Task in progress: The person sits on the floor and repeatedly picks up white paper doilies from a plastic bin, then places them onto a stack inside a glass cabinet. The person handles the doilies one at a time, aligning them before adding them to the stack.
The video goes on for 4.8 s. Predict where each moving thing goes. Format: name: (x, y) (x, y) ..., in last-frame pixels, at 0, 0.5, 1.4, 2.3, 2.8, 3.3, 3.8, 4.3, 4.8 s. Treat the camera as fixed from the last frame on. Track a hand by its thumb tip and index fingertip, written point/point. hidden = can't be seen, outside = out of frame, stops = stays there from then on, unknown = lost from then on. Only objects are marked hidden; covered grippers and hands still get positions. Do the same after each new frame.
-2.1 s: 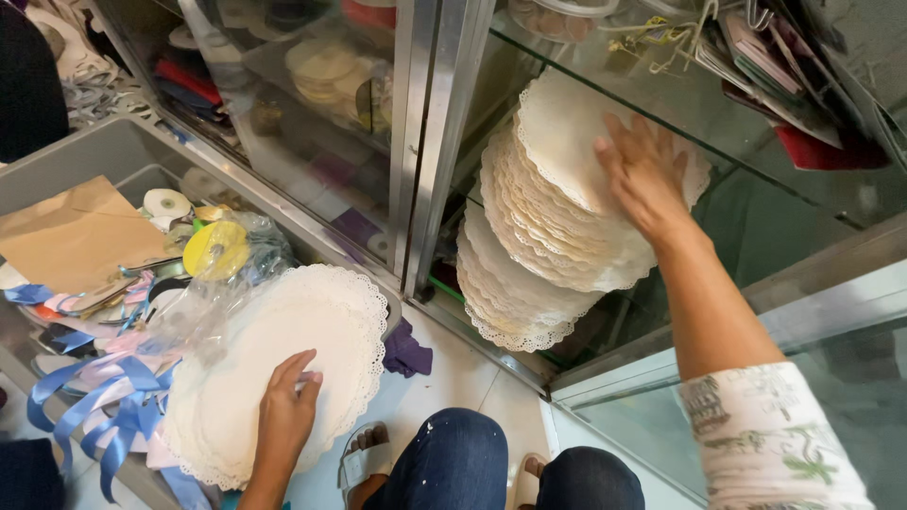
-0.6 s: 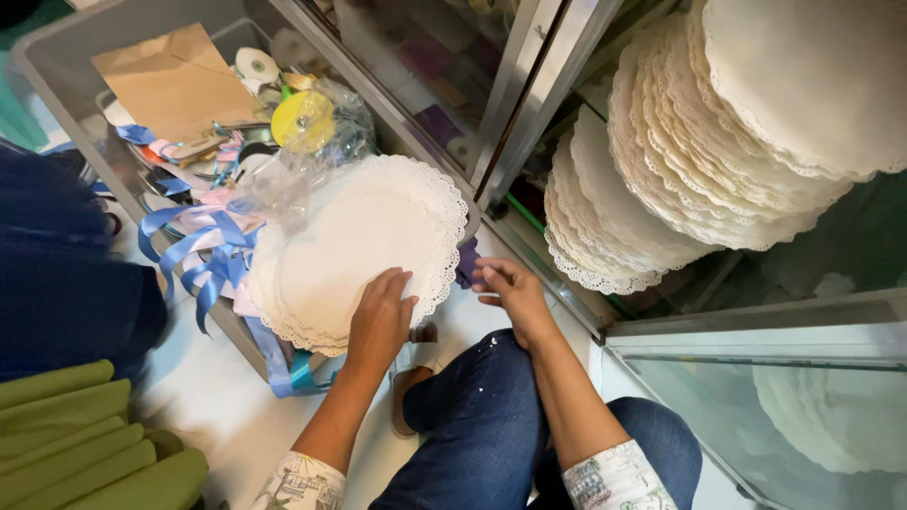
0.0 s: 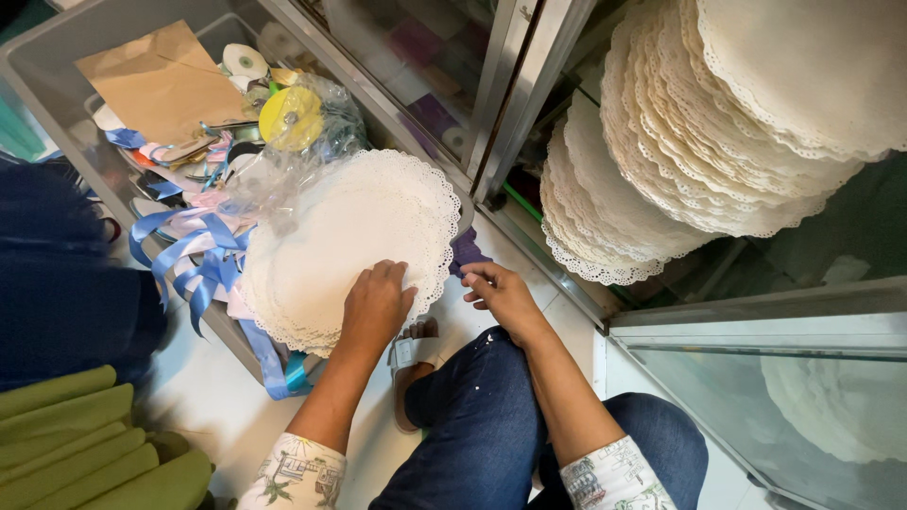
white paper doily: (360, 244) (354, 246) (354, 248) (437, 261) (458, 251) (652, 155) (794, 53) (832, 34) (814, 17)
left hand: (411, 291)/(403, 265) (405, 288)/(399, 279) (392, 282)/(392, 283) (398, 264)/(400, 268) (375, 203)/(376, 204) (544, 75)/(546, 74) (703, 22)/outside (664, 91)/(658, 47) (597, 134)/(597, 98)
right hand: (469, 277)/(462, 268) (471, 276)/(465, 268) (473, 275)/(466, 266) (478, 262)/(506, 236) (542, 273)/(561, 271) (783, 198)/(841, 160) outside outside outside

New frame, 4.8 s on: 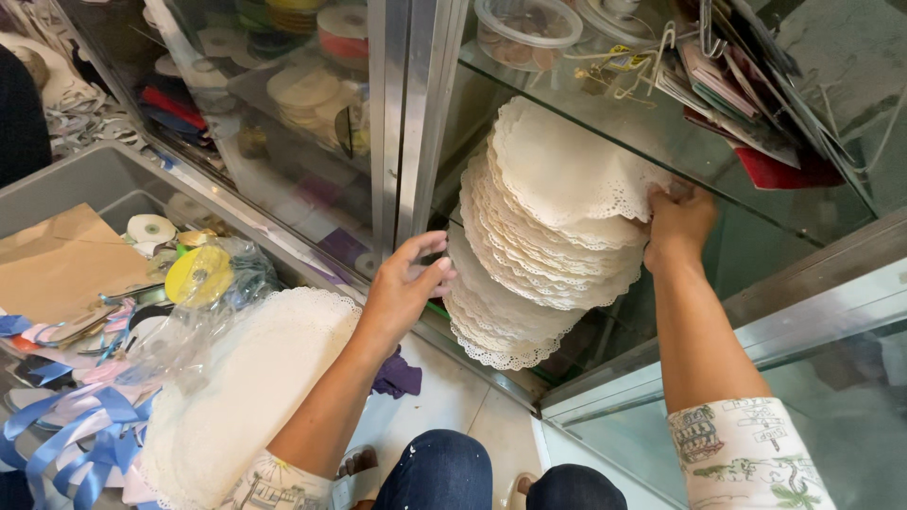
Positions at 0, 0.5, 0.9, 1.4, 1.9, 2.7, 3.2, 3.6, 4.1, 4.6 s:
white paper doily: (581, 159) (583, 168) (581, 166) (573, 194) stops
left hand: (447, 261)/(443, 234) (365, 316)/(363, 297) (344, 353)/(345, 333) (316, 390)/(316, 372) (304, 410)/(298, 390) (320, 434)/(314, 406) (327, 442)/(317, 409) (327, 435)/(317, 410) (327, 429)/(317, 419) (328, 422)/(316, 414)
right hand: (650, 181)/(672, 174) (658, 201)/(673, 185) (655, 188)/(656, 182) (575, 181)/(592, 150) (528, 207)/(545, 176) (377, 379)/(374, 361) (376, 392)/(373, 382) stops

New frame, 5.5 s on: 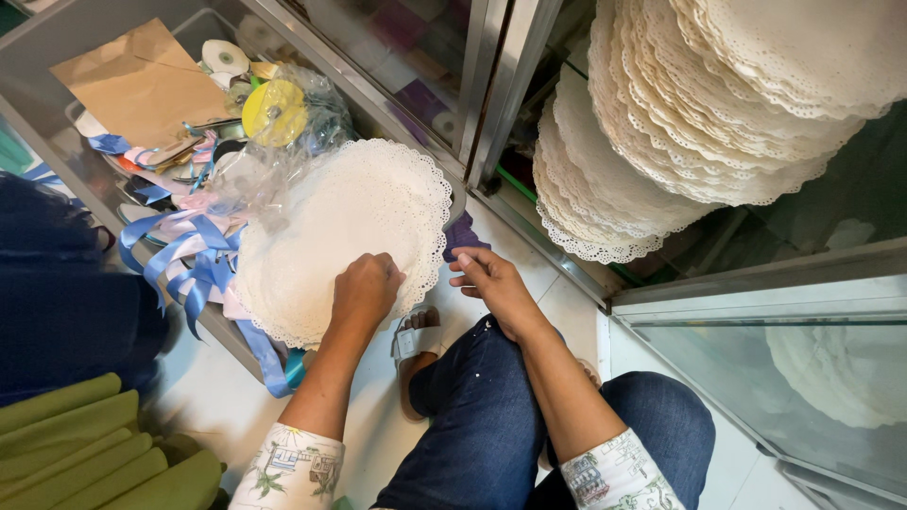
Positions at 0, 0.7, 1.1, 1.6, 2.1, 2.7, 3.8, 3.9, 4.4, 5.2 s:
white paper doily: (351, 235) (350, 236) (349, 235) (349, 237) (361, 248) (384, 247) (812, 45) (869, 9) outside (794, 40)
left hand: (392, 275)/(391, 277) (390, 274)/(390, 276) (391, 273)/(387, 277) (383, 267)/(383, 277) (351, 266)/(353, 266) (349, 258)/(344, 258) (546, 10)/(557, 20) (574, 13)/(581, 14) (418, 173)/(427, 166) (387, 267)/(383, 248)
right hand: (460, 257)/(453, 251) (462, 257)/(452, 251) (462, 255)/(452, 252) (466, 252)/(453, 251) (466, 253)/(454, 252) (470, 246)/(474, 227) (811, 105)/(832, 44) (859, 74)/(894, 10) (873, 60)/outside (886, 100)/outside

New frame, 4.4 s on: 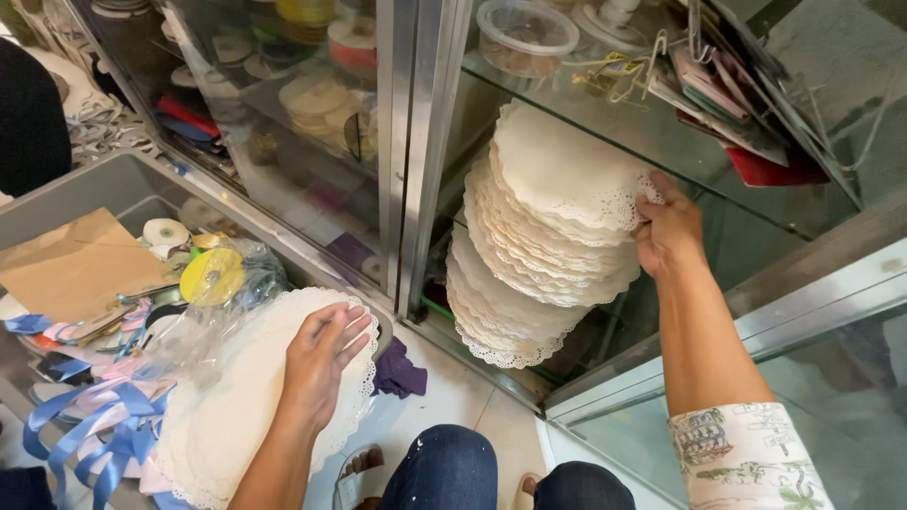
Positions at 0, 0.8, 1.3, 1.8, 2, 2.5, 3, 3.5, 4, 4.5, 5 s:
white paper doily: (575, 164) (500, 237) stops
white paper doily: (264, 385) (264, 385) (264, 385) (264, 385) (264, 385) (264, 385) (264, 385) (264, 385) (288, 378) stops
left hand: (340, 315)/(348, 307) (320, 402)/(315, 385) (337, 421)/(334, 395) (346, 423)/(336, 399) (343, 422)/(334, 401) (343, 412)/(336, 404) (342, 411)/(335, 403) (339, 409)/(336, 402) (331, 410)/(333, 409) (329, 410)/(332, 412) (324, 410)/(325, 411)
right hand: (641, 205)/(655, 175) (642, 231)/(655, 208) (481, 330)/(483, 311) (401, 379)/(398, 368) (405, 377)/(400, 367) (406, 378)/(400, 369) (406, 379)/(400, 370) (406, 378)/(400, 369) (406, 375)/(400, 370) (410, 368)/(401, 369) (363, 396)/(356, 391)

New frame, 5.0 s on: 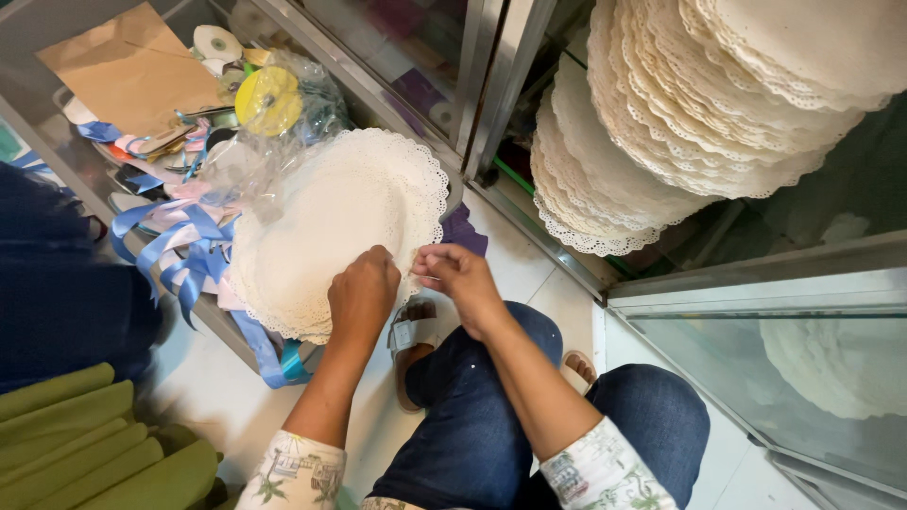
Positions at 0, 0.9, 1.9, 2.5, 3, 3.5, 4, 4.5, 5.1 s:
left hand: (386, 266)/(387, 266) (413, 276)/(415, 269) stops
right hand: (427, 257)/(420, 251) (423, 271)/(424, 261) (418, 272)/(419, 264) stops

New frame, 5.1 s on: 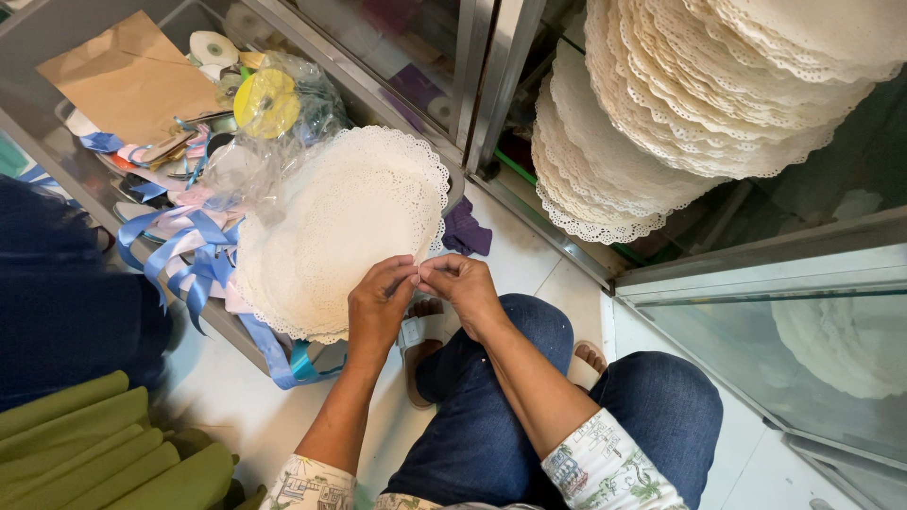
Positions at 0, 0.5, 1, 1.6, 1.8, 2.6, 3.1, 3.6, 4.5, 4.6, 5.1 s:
white paper doily: (353, 238) (356, 238) (355, 238) (358, 236) (355, 233) (529, 150) (743, 25) outside outside stops
left hand: (417, 277)/(417, 269) (422, 278)/(422, 270) (416, 275)/(414, 267) (398, 269)/(398, 265) (357, 253)/(359, 249) (389, 77)/(387, 61) outside outside (405, 275)/(393, 240) (429, 287)/(412, 243) (428, 279)/(409, 239)
right hand: (419, 270)/(419, 267) (422, 271)/(423, 269) (425, 275)/(422, 269) (427, 279)/(423, 275) (439, 274)/(436, 271) (550, 226)/(566, 218) (844, 98)/(885, 41) outside (610, 193)/(640, 156) (524, 210)/(544, 177) (474, 242)/(488, 223)

